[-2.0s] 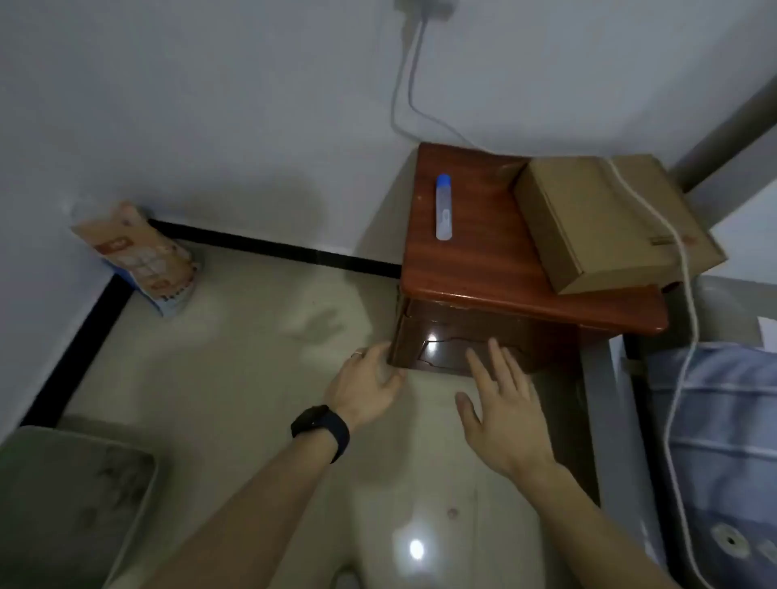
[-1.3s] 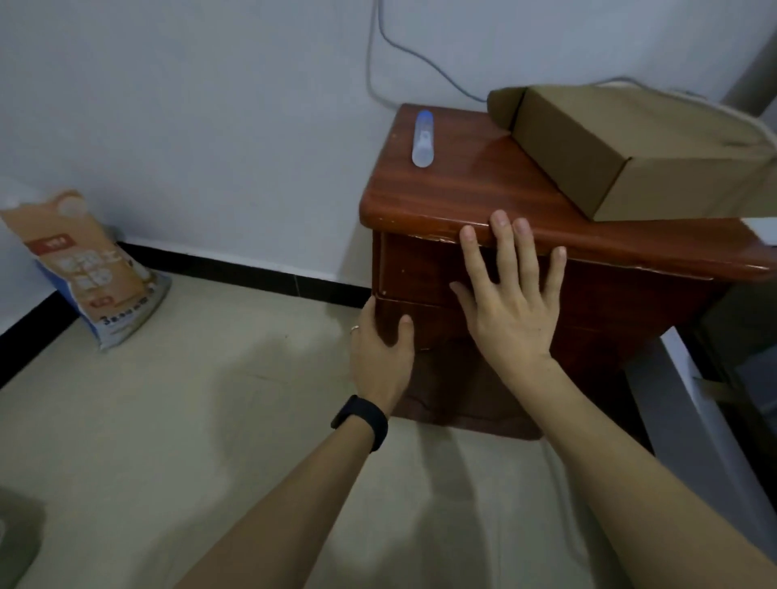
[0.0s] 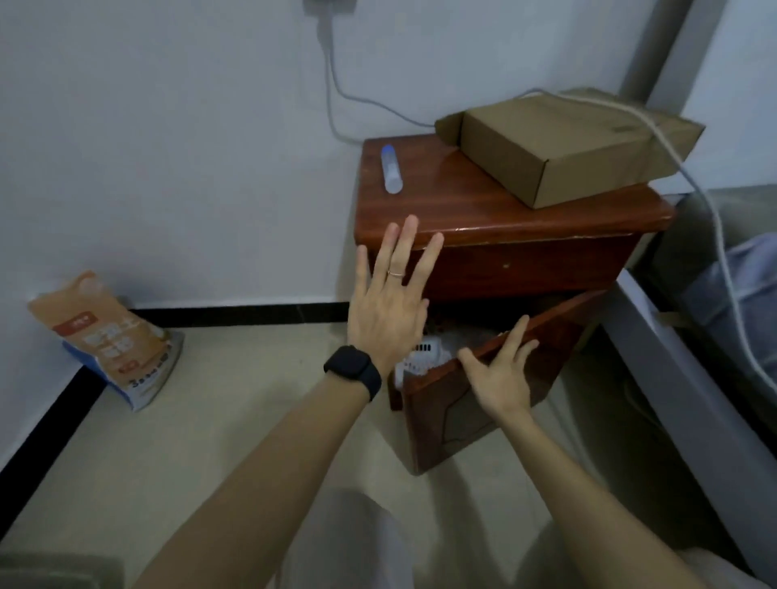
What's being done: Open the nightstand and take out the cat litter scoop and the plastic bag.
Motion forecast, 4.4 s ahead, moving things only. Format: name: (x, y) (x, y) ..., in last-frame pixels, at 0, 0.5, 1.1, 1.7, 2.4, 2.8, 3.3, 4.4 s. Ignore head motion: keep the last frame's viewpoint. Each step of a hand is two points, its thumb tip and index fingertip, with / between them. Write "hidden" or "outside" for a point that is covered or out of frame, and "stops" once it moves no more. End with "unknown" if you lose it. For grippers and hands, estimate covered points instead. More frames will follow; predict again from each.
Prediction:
red-brown wooden nightstand door: (498, 380) (545, 420) (610, 440) (634, 427) stops
white slotted litter scoop: (424, 350) (424, 350) (424, 350) (424, 350) (424, 350) (424, 345) (426, 347) (326, 524)
translucent plastic bag with red print: hidden (476, 341) (476, 341) (476, 341) (476, 341) (469, 337) (461, 340) (378, 496)
left hand: (426, 302)/(430, 237) (439, 279)/(452, 214) (441, 278)/(450, 212) (461, 366)/(468, 317) (447, 435)/(436, 406) (426, 363)/(404, 363) (417, 361)/(412, 365) (322, 569)/(324, 577)
right hand: (461, 344)/(525, 316) (555, 406)/(590, 346) (697, 460)/(690, 382) (559, 425)/(562, 377) (497, 450)/(492, 426) (479, 363)/(500, 333) (483, 354)/(482, 350) (418, 513)/(416, 510)

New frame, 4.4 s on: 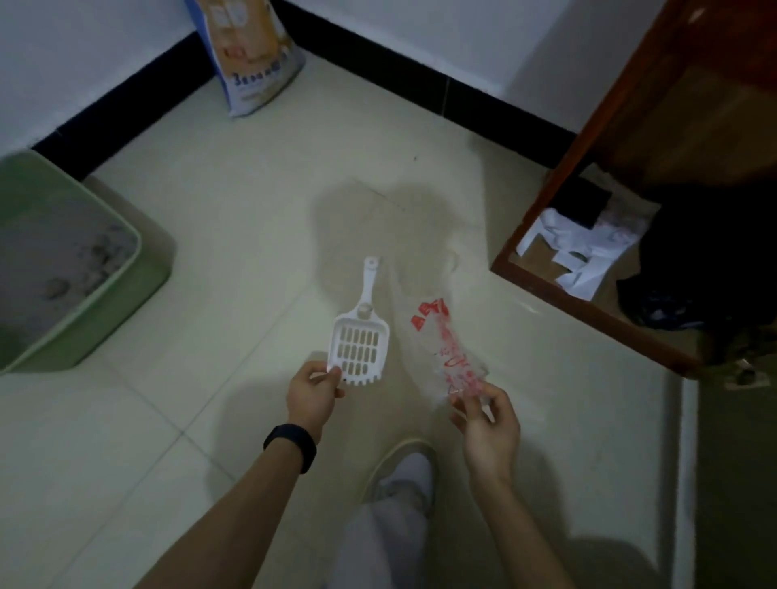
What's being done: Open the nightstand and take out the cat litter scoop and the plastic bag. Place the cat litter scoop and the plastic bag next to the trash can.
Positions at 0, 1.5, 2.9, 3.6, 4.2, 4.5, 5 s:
red-brown wooden nightstand door: (741, 486) (741, 486) (606, 304) (636, 286) (629, 272) stops
translucent plastic bag with red print: (437, 346) (465, 306) stops
left hand: (337, 369)/(335, 377) outside outside outside (738, 78)/outside (369, 315)/(363, 269) (359, 349)/(312, 317)
right hand: (468, 393)/(468, 389) outside outside (715, 239)/outside (734, 226)/outside (547, 324)/(576, 260) (390, 357)/(432, 306)

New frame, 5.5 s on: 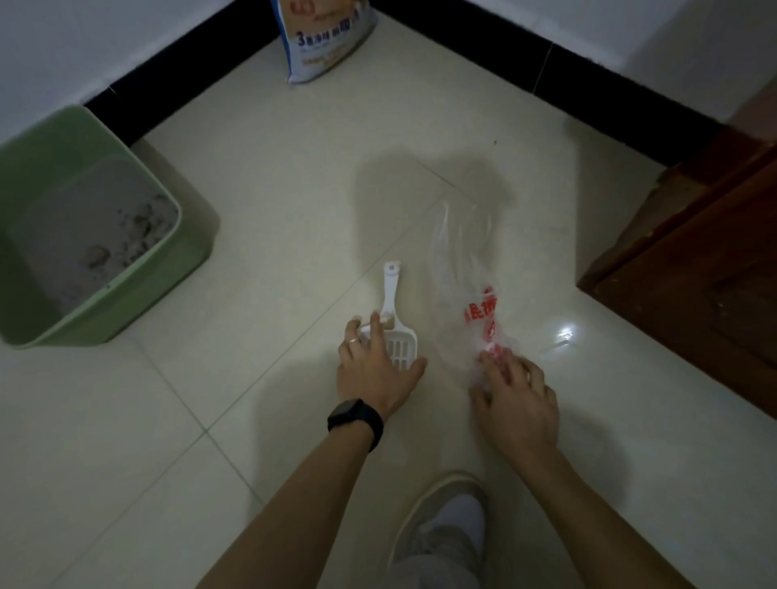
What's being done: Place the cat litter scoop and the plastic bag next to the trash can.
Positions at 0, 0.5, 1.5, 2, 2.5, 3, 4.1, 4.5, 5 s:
white slotted litter scoop: (391, 330) (330, 365) hidden hidden outside outside outside outside outside
translucent plastic bag with red print: (471, 313) (480, 314) hidden hidden outside outside outside outside outside
left hand: (422, 359)/(374, 312) (359, 411)/(320, 345) unknown
right hand: (474, 388)/(486, 353) (513, 379)/(504, 371) unknown

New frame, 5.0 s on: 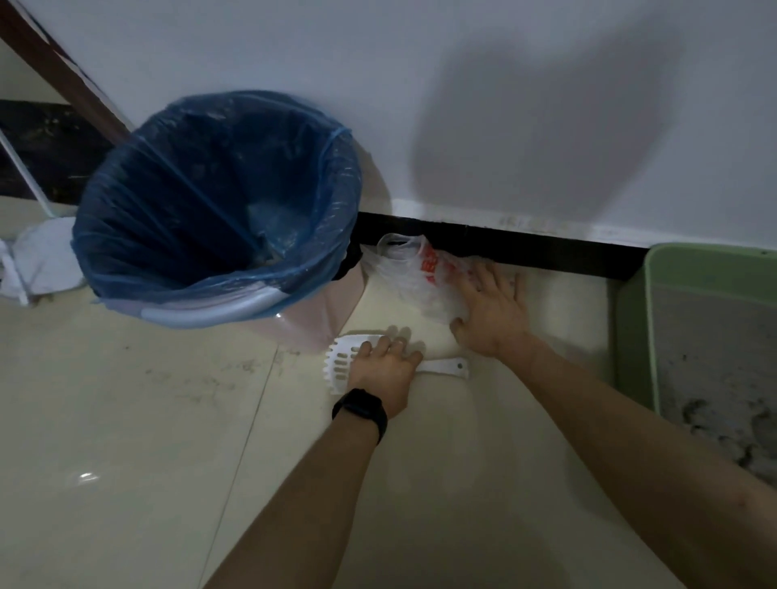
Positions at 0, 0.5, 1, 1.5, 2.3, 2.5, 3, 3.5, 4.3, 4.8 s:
white slotted litter scoop: (381, 364) (398, 331) (424, 286) (425, 293) stops
translucent plastic bag with red print: (419, 272) (455, 229) (534, 238) (453, 300) (455, 315) (448, 308) (474, 287) (449, 298) (436, 382) (413, 418)
left hand: (397, 373)/(416, 345) (419, 336)/(434, 314) (454, 308)/(464, 273) (425, 320)/(427, 304) (441, 267)/(445, 282) (419, 275)/(419, 280) (492, 269)/(460, 274) (398, 281)/(407, 280) (382, 349)/(365, 312) (378, 354)/(379, 357)
right hand: (459, 323)/(453, 273) (507, 273)/(507, 259) (583, 301)/(582, 288) (474, 345)/(467, 343) (488, 285)/(483, 288) (502, 245)/(479, 254) (483, 266)/(495, 267) (514, 324)/(506, 317) (459, 342)/(489, 309) (406, 477)/(411, 433)

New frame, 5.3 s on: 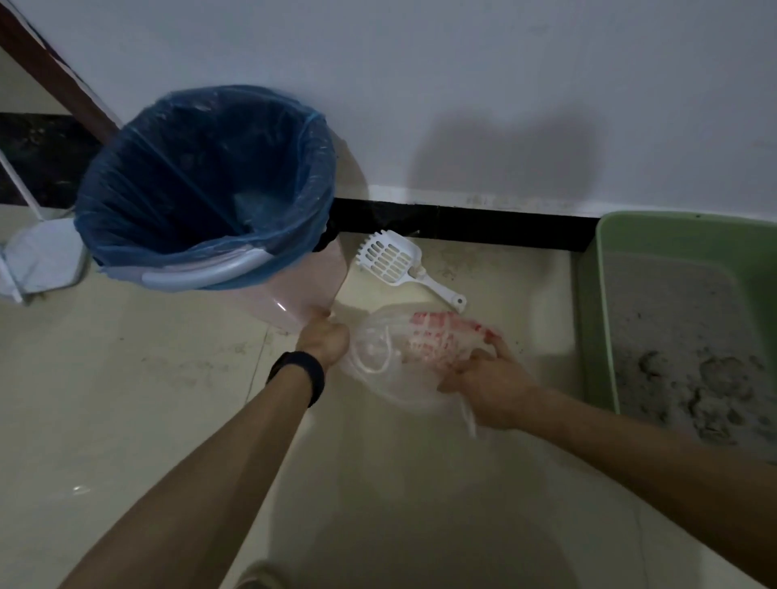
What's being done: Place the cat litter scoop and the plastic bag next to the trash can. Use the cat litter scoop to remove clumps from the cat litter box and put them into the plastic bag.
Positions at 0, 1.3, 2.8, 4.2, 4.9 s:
white slotted litter scoop: (402, 265) (402, 265) (421, 242) (704, 384) (724, 347)
translucent plastic bag with red print: (415, 356) (406, 349) (395, 349) (460, 365) (460, 365)
left hand: (341, 331)/(336, 313) (394, 347)/(399, 316) (422, 388)/(422, 339) (620, 349)/(621, 295) (629, 352)/(617, 297)
right hand: (461, 398)/(436, 384) (488, 329)/(458, 326) (478, 273)/(476, 256) (715, 406)/(719, 415) (729, 392)/(720, 407)

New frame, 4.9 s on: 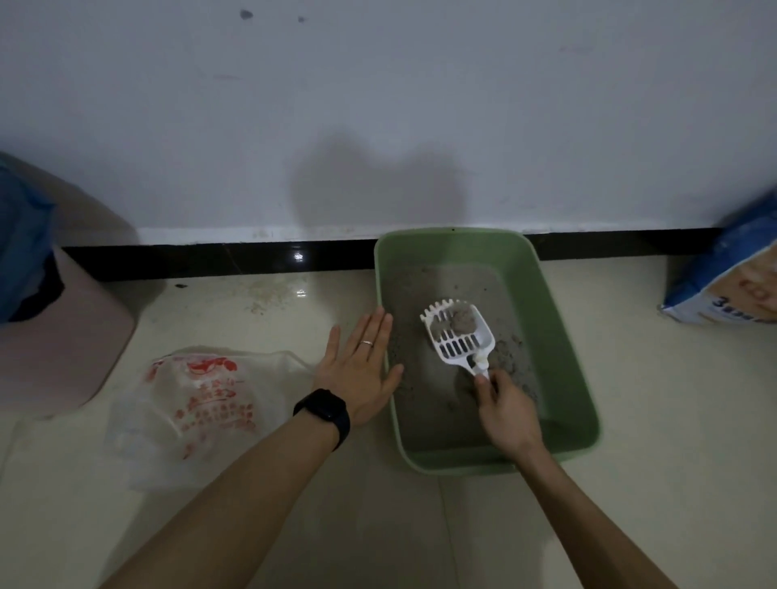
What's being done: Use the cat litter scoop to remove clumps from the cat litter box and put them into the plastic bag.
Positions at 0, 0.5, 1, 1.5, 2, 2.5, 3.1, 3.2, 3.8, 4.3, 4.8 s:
white slotted litter scoop: (464, 340) (474, 337) (424, 312) (220, 392) (211, 386) (328, 333) (548, 427) (544, 429) (483, 366) (453, 309) (475, 336)
translucent plastic bag with red print: (200, 413) (200, 413) (200, 413) (165, 428) (154, 413) (221, 407) (200, 394) stops
small gray litter clump: (463, 321) (478, 322) (439, 292) (267, 359) (229, 394) stops
large gray litter clump: (497, 357) (497, 357) (497, 357) (497, 357) (497, 357) (497, 357) (497, 357) (497, 357) (474, 340) (448, 293) (470, 313)
left hand: (399, 359)/(384, 311) (402, 357)/(385, 311) (258, 336)/(254, 289) (132, 419)/(127, 354) (101, 386)/(144, 339) (224, 362)/(227, 311) (413, 350)/(405, 302) (407, 348)/(399, 301) (399, 350)/(395, 301) stops
right hand: (480, 375)/(480, 388) (492, 383)/(489, 398) (453, 356)/(452, 378) (278, 414)/(286, 432) (307, 414)/(288, 403) (374, 368)/(374, 378) (589, 438)/(594, 450) (586, 443)/(590, 456) (497, 384)/(498, 393) (461, 329)/(460, 338) (492, 381)/(490, 388)

